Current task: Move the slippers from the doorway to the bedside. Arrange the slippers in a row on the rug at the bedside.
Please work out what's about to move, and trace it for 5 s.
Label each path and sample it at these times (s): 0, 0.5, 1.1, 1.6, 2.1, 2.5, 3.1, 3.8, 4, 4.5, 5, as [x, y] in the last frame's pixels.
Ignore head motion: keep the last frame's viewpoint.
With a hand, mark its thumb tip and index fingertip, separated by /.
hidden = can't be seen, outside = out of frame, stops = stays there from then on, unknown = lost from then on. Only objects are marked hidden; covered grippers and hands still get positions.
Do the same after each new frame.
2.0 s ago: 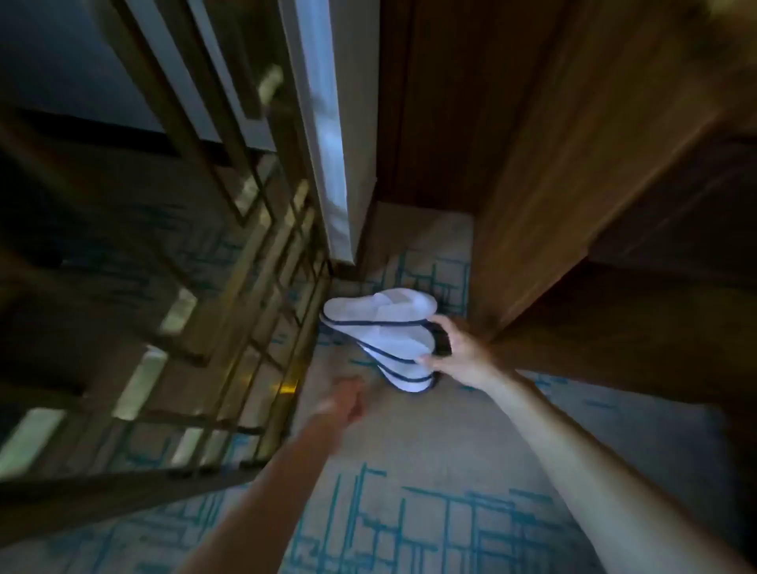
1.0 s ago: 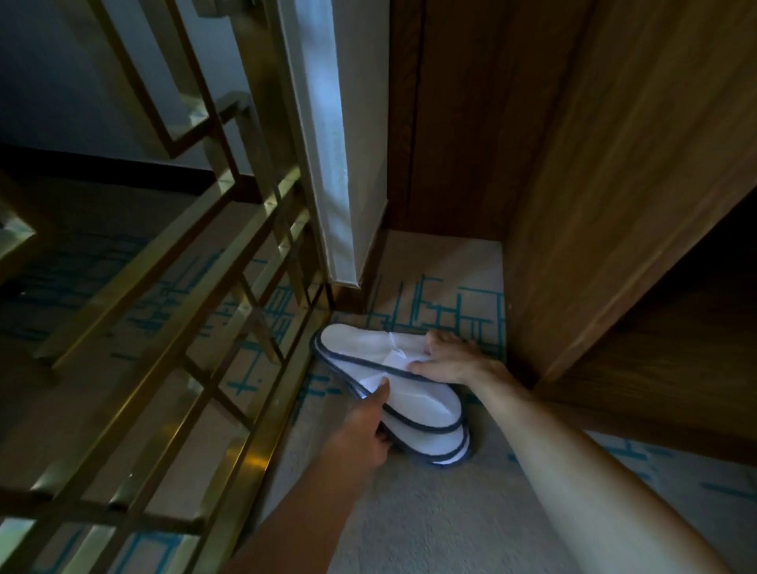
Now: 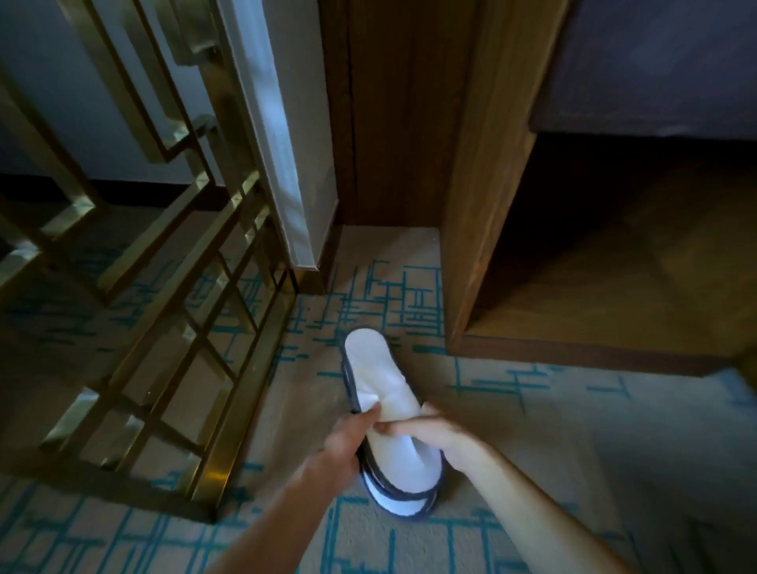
white slipper with dark trim: [388, 408] outside outside outside hidden hidden hidden hidden hidden hidden hidden
white slipper with dark trim: [400, 504] outside outside outside stops
left hand: [383, 409]/[392, 416] outside outside outside outside unknown
right hand: [376, 428]/[406, 415] outside outside outside unknown

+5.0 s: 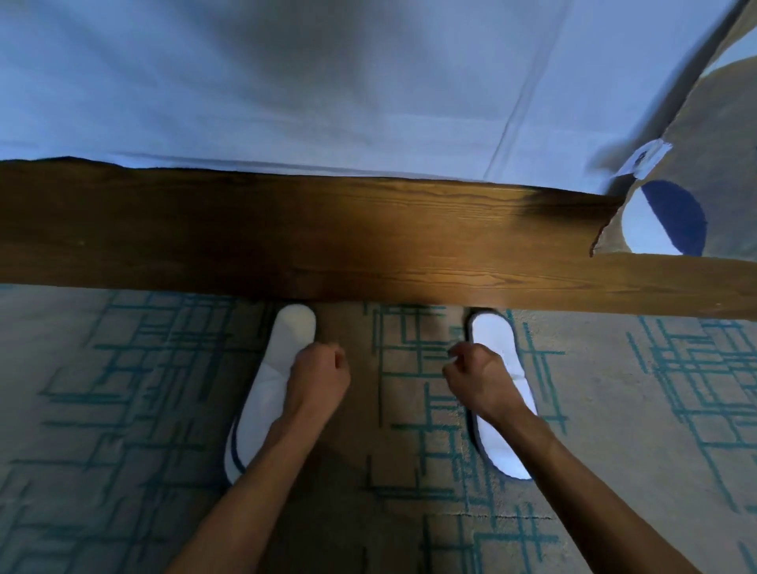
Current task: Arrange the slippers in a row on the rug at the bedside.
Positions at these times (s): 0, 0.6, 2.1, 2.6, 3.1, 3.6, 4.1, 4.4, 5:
white slipper with dark trim: [269, 391] [285, 391] [575, 391] [570, 396] [564, 393] [564, 393] [565, 391] stops
left hand: [337, 358]/[344, 361] [242, 393]/[257, 406] [533, 385]/[538, 387] [537, 391]/[536, 389] [539, 393]/[534, 370] [539, 394]/[533, 373] [524, 409]/[534, 386] [502, 451]/[512, 410] [504, 469]/[512, 409]
right hand: [452, 366]/[452, 358] [311, 400]/[316, 403] [622, 401]/[605, 384] [619, 408]/[604, 397] [610, 412]/[595, 392] [609, 415]/[597, 393] [613, 440]/[597, 389] [590, 464]/[579, 412] [587, 465]/[577, 413]

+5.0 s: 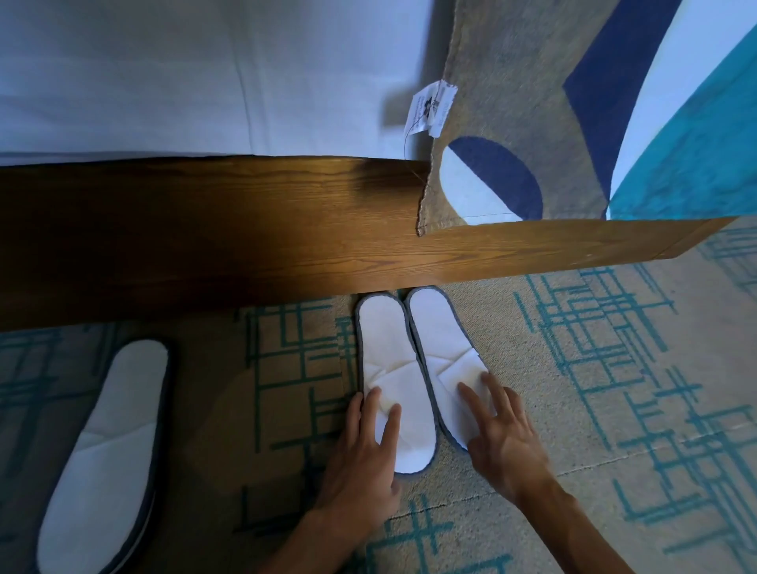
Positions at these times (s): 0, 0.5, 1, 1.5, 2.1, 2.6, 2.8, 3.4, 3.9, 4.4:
white slipper with dark trim: [108, 453] [108, 453] [108, 453] [108, 453] [107, 459] [132, 451] [209, 425] [434, 385] [532, 365] [517, 357]
left hand: [394, 467]/[399, 401] [387, 462]/[396, 398] [340, 415]/[350, 395] [65, 451]/[68, 430] [51, 474]/[71, 489] [76, 468]/[88, 489] [156, 436]/[171, 444] [387, 387]/[387, 384] [491, 361]/[494, 365] [477, 371]/[474, 360]
right hand: [478, 441]/[468, 388] [474, 435]/[464, 383] [465, 399]/[456, 372] [221, 426]/[242, 410] [127, 456]/[137, 436] [156, 439]/[157, 427] [239, 419]/[240, 424] [467, 391]/[451, 375] [563, 365]/[549, 350] [552, 362]/[539, 342]

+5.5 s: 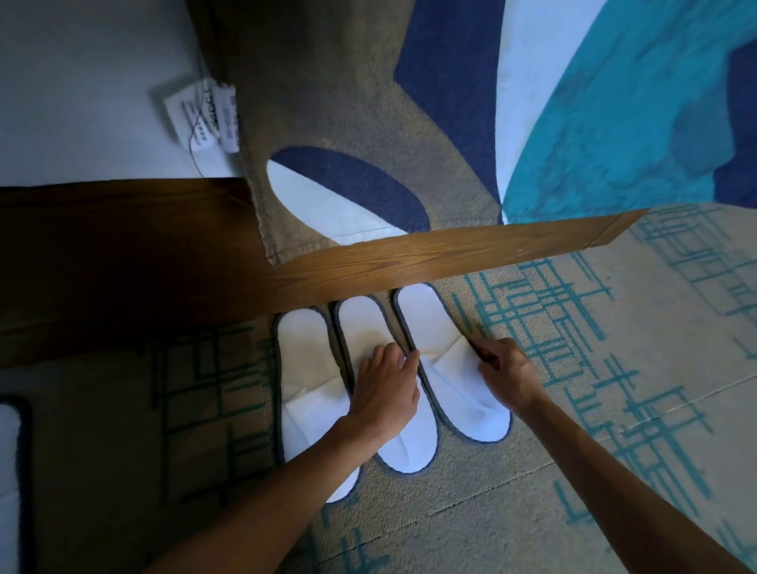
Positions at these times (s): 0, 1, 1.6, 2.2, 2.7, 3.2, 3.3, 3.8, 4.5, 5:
white slipper with dark trim: [9, 491] [9, 491] [27, 526] [199, 459] [407, 445] [504, 377] [514, 365] [515, 339] [507, 342] [507, 343]
left hand: [414, 375]/[415, 351] outside outside [128, 502]/[125, 485] [361, 456]/[356, 448] [455, 389]/[458, 385] [469, 375]/[470, 371] [484, 351]/[484, 346] [484, 361]/[480, 345] [482, 362]/[477, 346]
right hand: [484, 365]/[470, 344] [136, 451]/[169, 432] [13, 535]/[25, 509] [206, 467]/[207, 444] [450, 460]/[428, 436] [548, 377]/[525, 359] [555, 367]/[534, 350] [552, 336]/[530, 323] [538, 346]/[522, 323] [540, 346]/[523, 325]

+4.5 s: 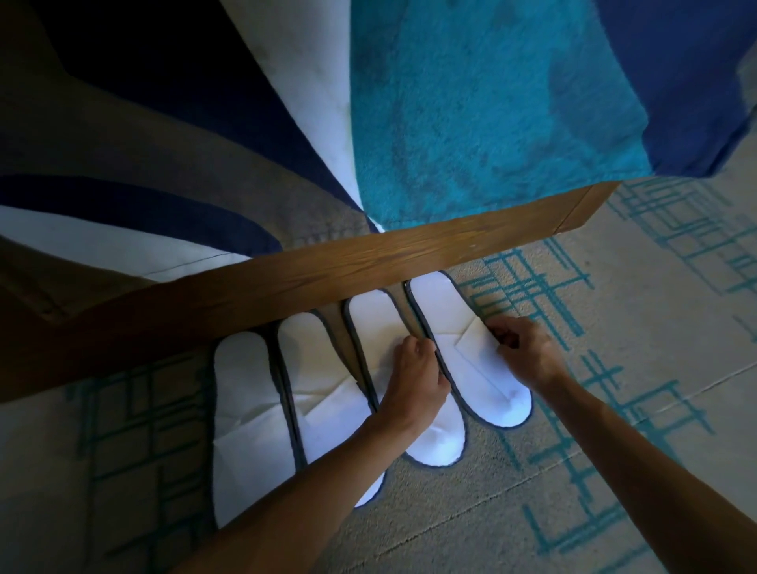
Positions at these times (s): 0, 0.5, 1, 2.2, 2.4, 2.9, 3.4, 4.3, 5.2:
white slipper with dark trim: [251, 426] [251, 426] [251, 426] [242, 441] [240, 442] [180, 467] outside outside outside
left hand: [440, 372]/[436, 354] [439, 374]/[433, 355] [318, 367]/[330, 360] [203, 453]/[200, 410] [202, 453]/[199, 419] [138, 490]/[143, 456] outside outside outside
right hand: [504, 349]/[486, 325] [505, 349]/[486, 327] [444, 346]/[429, 330] [275, 443]/[275, 416] [270, 441]/[272, 414] [211, 459]/[208, 443] [25, 537]/[32, 513] outside outside

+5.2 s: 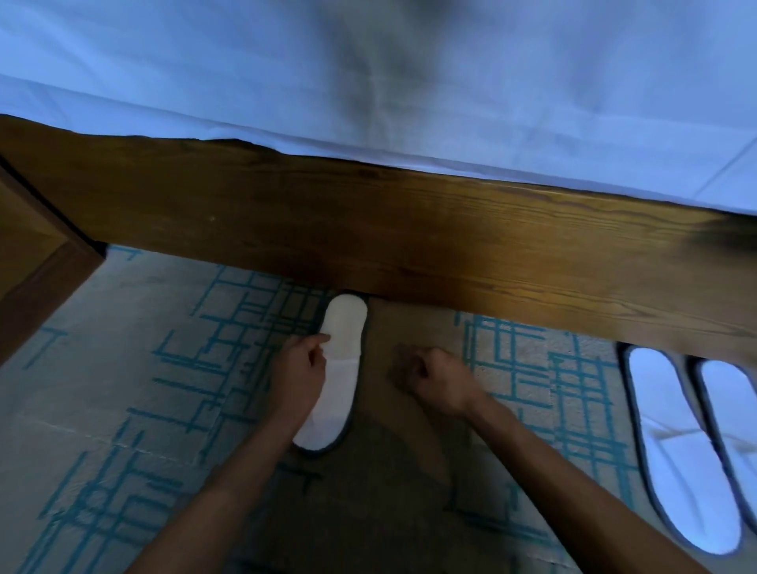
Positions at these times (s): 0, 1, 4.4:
white slipper with dark trim: [680, 447] [680, 447] [389, 385]
left hand: [318, 349]/[329, 334] [626, 448]/[620, 439] [302, 370]/[303, 351]
right hand: [409, 374]/[406, 371] [743, 501]/[732, 480] [419, 388]/[418, 370]

